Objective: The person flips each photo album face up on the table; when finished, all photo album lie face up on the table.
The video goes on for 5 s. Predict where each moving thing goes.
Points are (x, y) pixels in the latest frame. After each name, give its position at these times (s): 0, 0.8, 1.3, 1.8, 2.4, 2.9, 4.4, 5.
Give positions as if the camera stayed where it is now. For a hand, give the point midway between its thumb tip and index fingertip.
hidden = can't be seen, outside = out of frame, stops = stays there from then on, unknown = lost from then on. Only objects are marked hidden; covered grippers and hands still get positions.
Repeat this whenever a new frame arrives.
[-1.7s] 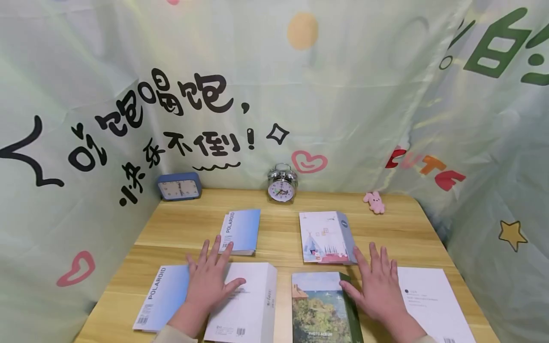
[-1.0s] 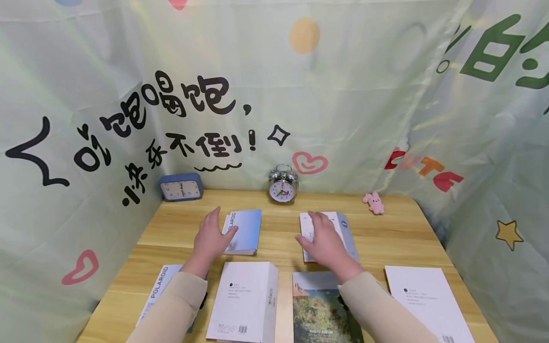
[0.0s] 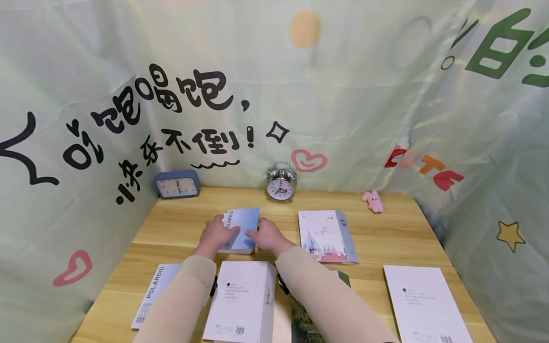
small blue Polaroid photo album: (240, 230) (238, 229) (236, 228) (238, 227) (243, 225) (243, 224) (240, 220) (236, 219)
left hand: (233, 222) (233, 229) (232, 230) (232, 228) (241, 223) (245, 221) (237, 210) (240, 214)

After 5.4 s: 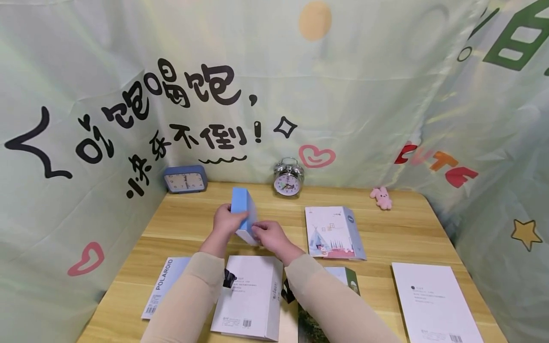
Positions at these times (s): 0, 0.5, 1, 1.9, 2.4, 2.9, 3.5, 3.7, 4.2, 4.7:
left hand: (244, 211) (242, 210) (234, 214) (229, 224) (228, 223) (239, 208) (299, 216) (312, 228) (319, 238) (324, 240)
right hand: (256, 227) (263, 225) (262, 236) (254, 244) (255, 241) (279, 227) (343, 218) (358, 221) (363, 235) (362, 238)

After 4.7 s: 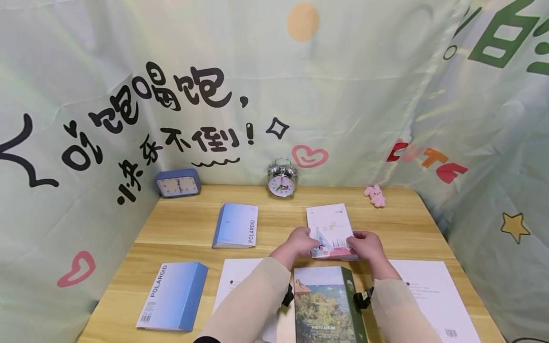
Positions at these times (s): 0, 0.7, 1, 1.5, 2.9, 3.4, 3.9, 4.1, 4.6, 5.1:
left hand: (319, 240) (328, 239) (338, 248) (338, 233) (335, 220) (333, 217) (335, 220) (333, 221) (326, 227) (326, 231)
right hand: (356, 237) (361, 229) (360, 224) (359, 223) (345, 242) (348, 236) (350, 236) (349, 238) stops

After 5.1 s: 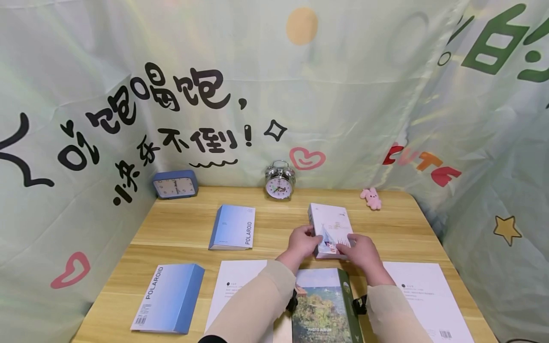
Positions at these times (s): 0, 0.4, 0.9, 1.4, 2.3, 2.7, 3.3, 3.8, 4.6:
left hand: (323, 232) (323, 235) (321, 235) (320, 235) (287, 217) (249, 212) (240, 216) (218, 219) (193, 241)
right hand: (349, 242) (349, 243) (348, 242) (347, 243) (343, 235) (333, 227) (322, 232) (306, 233) (275, 238)

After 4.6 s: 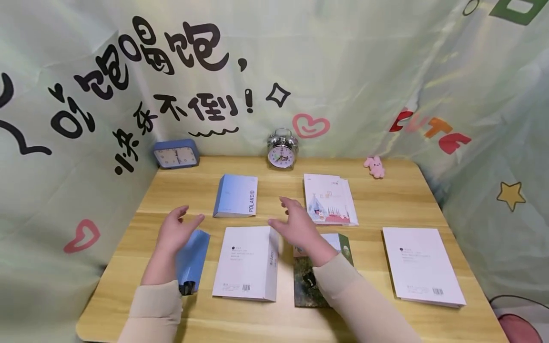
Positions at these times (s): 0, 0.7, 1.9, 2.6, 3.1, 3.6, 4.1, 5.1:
left hand: (197, 212) (180, 247) (180, 250) (179, 249) (183, 243) stops
right hand: (278, 209) (219, 240) (195, 268) (194, 264) (192, 260) (192, 260) (193, 256) (187, 263)

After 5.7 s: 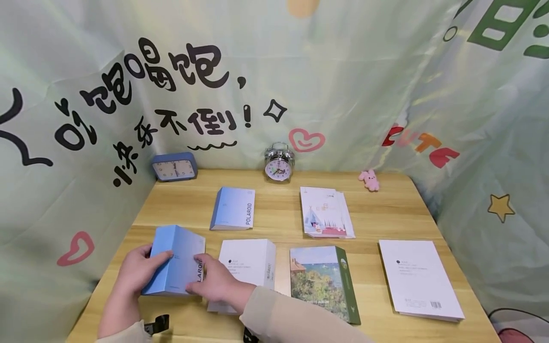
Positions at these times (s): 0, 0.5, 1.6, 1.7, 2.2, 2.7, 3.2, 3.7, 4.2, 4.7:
larger blue Polaroid photo album: (174, 261) (173, 264) (169, 270) stops
left hand: (169, 249) (161, 251) (156, 262) (156, 262) (154, 255) (191, 243) (221, 260) (231, 269) (235, 270) (236, 267)
right hand: (192, 274) (189, 281) (183, 300) (182, 300) (196, 278) (245, 246) (265, 255) (269, 267) (265, 265) (270, 260)

